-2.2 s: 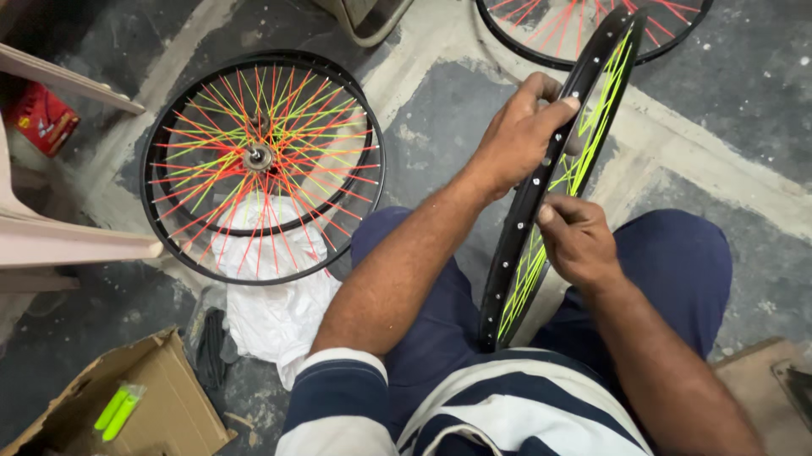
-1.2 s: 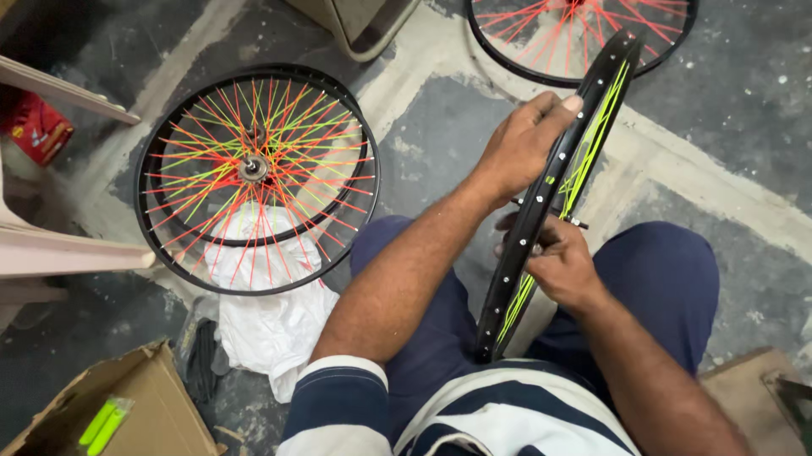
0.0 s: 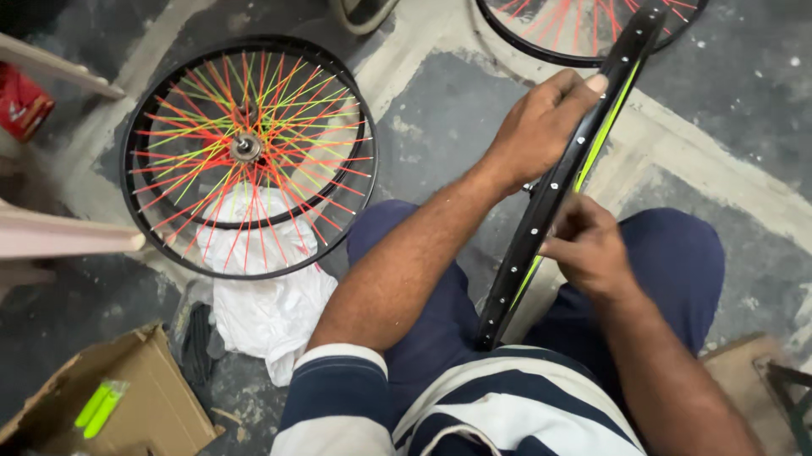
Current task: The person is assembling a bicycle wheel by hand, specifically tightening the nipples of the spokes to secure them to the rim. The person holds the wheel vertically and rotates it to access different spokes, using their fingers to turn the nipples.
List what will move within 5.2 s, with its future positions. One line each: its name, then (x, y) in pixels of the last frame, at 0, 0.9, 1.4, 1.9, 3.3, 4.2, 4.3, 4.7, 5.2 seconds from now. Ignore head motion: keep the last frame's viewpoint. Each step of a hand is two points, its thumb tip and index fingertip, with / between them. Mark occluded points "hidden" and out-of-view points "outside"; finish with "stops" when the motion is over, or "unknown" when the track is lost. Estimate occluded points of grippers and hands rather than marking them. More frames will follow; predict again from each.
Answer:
black bicycle wheel with neon green spokes: (561, 193) (561, 200) (554, 197) (559, 195) (554, 205) (570, 224) (569, 227) (605, 227) (614, 216)
small silver spoke wrench: hidden (549, 243) (552, 237) (557, 241) (562, 236) (573, 215) (566, 225) (585, 242) outside
left hand: (597, 83)/(584, 119) (602, 85)/(585, 120) (593, 88)/(581, 115) (607, 87)/(587, 122) (588, 111)/(586, 130) (581, 154)/(564, 167) (574, 155)/(550, 170) (553, 345)/(524, 261) (596, 249)/(590, 171)
right hand: (530, 240)/(547, 225) (513, 245)/(516, 225) (543, 247)/(553, 229) (533, 234)/(556, 231) (570, 253)/(571, 237) (552, 223)/(557, 198) (550, 224)/(564, 211) (575, 256)/(567, 242) outside

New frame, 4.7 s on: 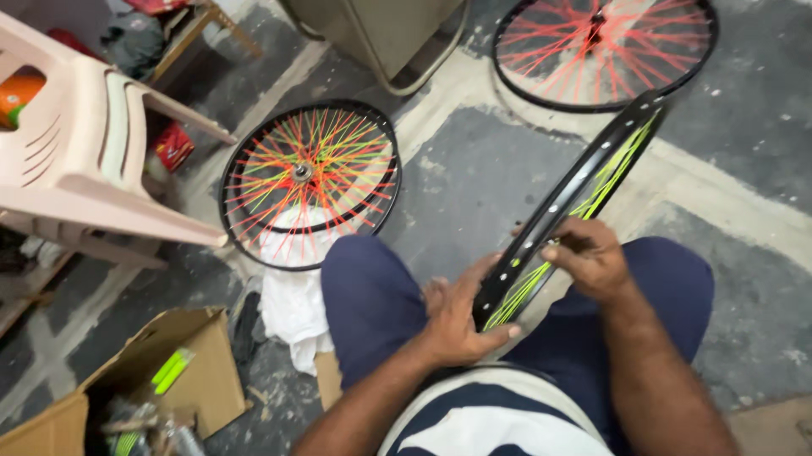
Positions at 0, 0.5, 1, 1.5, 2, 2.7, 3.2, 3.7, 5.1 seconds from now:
black bicycle wheel with neon green spokes: (562, 223) (575, 218) (624, 222) (596, 221) (580, 231) (571, 219) (572, 197) (566, 193) (569, 176)
small silver spoke wrench: (554, 242) (728, 233) outside outside (639, 267) (585, 222) (563, 223) (543, 225) (566, 226)
left hand: (515, 325)/(494, 249) (560, 246)/(554, 180) (608, 161)/(616, 122) (560, 122)/(487, 90) (593, 180)/(586, 127) (541, 252)/(560, 180) (521, 268)/(525, 191) (521, 267)/(498, 186) (530, 265)/(511, 183)
right hand: (545, 253)/(539, 242) (747, 244)/(749, 239) outside outside (650, 278)/(657, 264) (591, 233)/(600, 220) (567, 222)/(563, 217) (519, 222)/(520, 201) (542, 224)/(557, 206)

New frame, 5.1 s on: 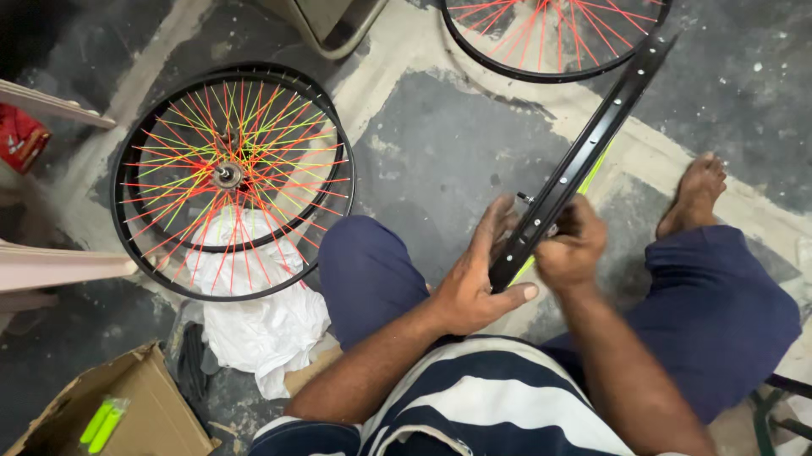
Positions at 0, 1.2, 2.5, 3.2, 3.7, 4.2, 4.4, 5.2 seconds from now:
black bicycle wheel with neon green spokes: (563, 193) (569, 202) (580, 199) (579, 208) (563, 221) (571, 202) stops
small silver spoke wrench: (552, 231) (565, 236) hidden (579, 239) (561, 225) hidden hidden hidden
left hand: (534, 295)/(497, 202) (539, 307)/(500, 213) (539, 303)/(501, 203) (543, 309)/(503, 211) (563, 247)/(561, 159) (510, 304)/(502, 221) (521, 303)/(501, 216) (537, 305)/(502, 210)
right hand: (527, 231)/(539, 210) (541, 245)/(531, 213) (521, 235)/(547, 211) (533, 243)/(552, 218) (564, 228)/(562, 219) (572, 230)/(556, 229) (552, 242)/(562, 221) (518, 229)/(532, 217)

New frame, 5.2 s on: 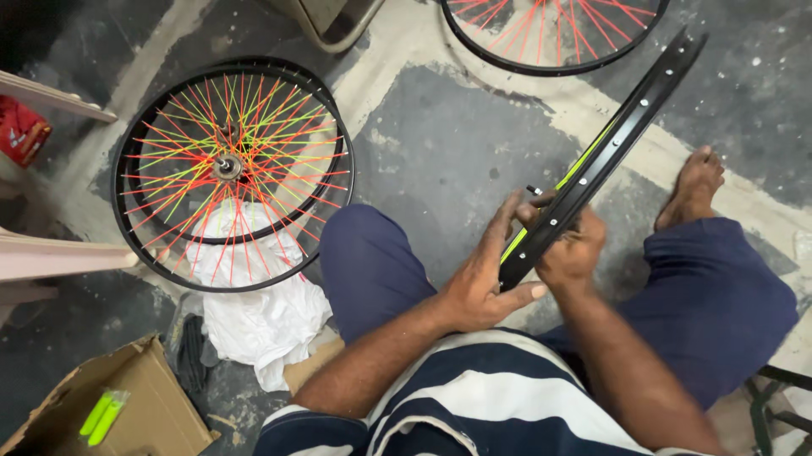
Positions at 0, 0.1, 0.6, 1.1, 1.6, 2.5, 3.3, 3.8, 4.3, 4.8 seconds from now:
right hand: (522, 215)/(536, 203) (516, 225)/(520, 205) (546, 234)/(549, 208) (528, 222)/(541, 196) (512, 216)/(527, 204) (553, 229)/(542, 201) (539, 227)/(541, 196) (572, 235)/(549, 204) (533, 221)/(531, 193) (534, 228)/(553, 199)

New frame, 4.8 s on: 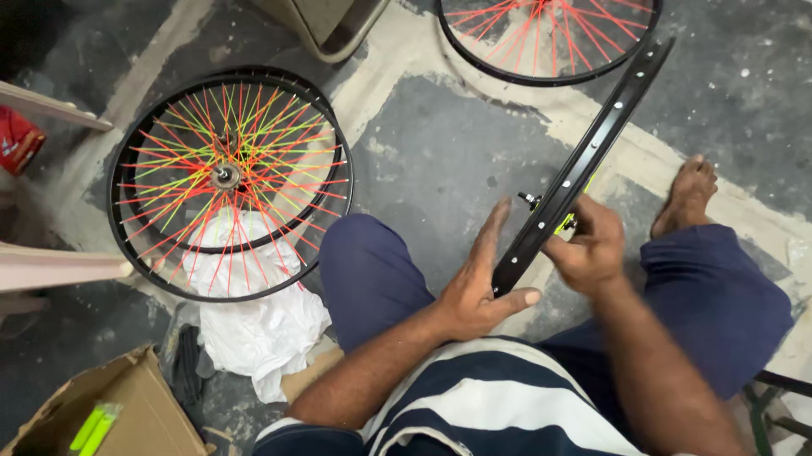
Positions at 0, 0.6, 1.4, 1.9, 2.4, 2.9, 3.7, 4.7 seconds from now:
black bicycle wheel with neon green spokes: (566, 193) (547, 209) (562, 197) (557, 197) (564, 197) stops
small silver spoke wrench: (566, 223) (550, 210) (551, 227) (553, 226) (554, 225) (561, 222) stops
left hand: (534, 297)/(496, 205) (551, 226)/(542, 130) (519, 276)/(497, 179) (523, 277)/(500, 180) (526, 278)/(502, 182) (526, 283)/(503, 187) (531, 281)/(506, 186) (532, 286)/(506, 191)
right hand: (527, 236)/(544, 207) (559, 215)/(561, 202) (535, 239)/(543, 204) (541, 227)/(551, 202) (524, 228)/(529, 200) (554, 231)/(559, 208) (533, 224)/(546, 193) (536, 238)/(530, 217)

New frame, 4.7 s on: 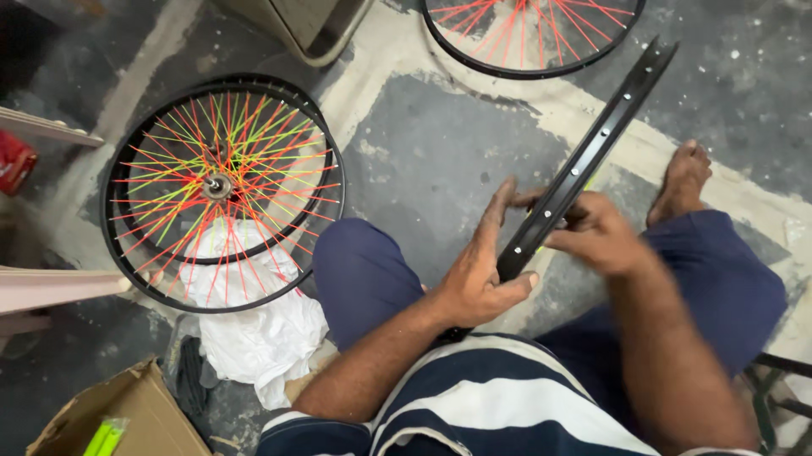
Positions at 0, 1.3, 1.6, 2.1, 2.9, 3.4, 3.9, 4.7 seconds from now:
black bicycle wheel with neon green spokes: (562, 193) (564, 195) (569, 195) (545, 208) (550, 206) (551, 206) (566, 205) (569, 197)
left hand: (532, 283)/(502, 188) (530, 278)/(504, 189) (532, 278)/(505, 186) (568, 197)/(561, 98) (522, 276)/(506, 192) (517, 282)/(494, 192) (527, 294)/(503, 197) (526, 286)/(504, 188)
right hand: (533, 234)/(527, 213) (516, 219)/(523, 196) (540, 224)/(552, 197) (567, 194)/(568, 193) (517, 215)/(529, 191) (560, 235)/(565, 217) (520, 234)/(530, 213) (533, 219)/(556, 213)

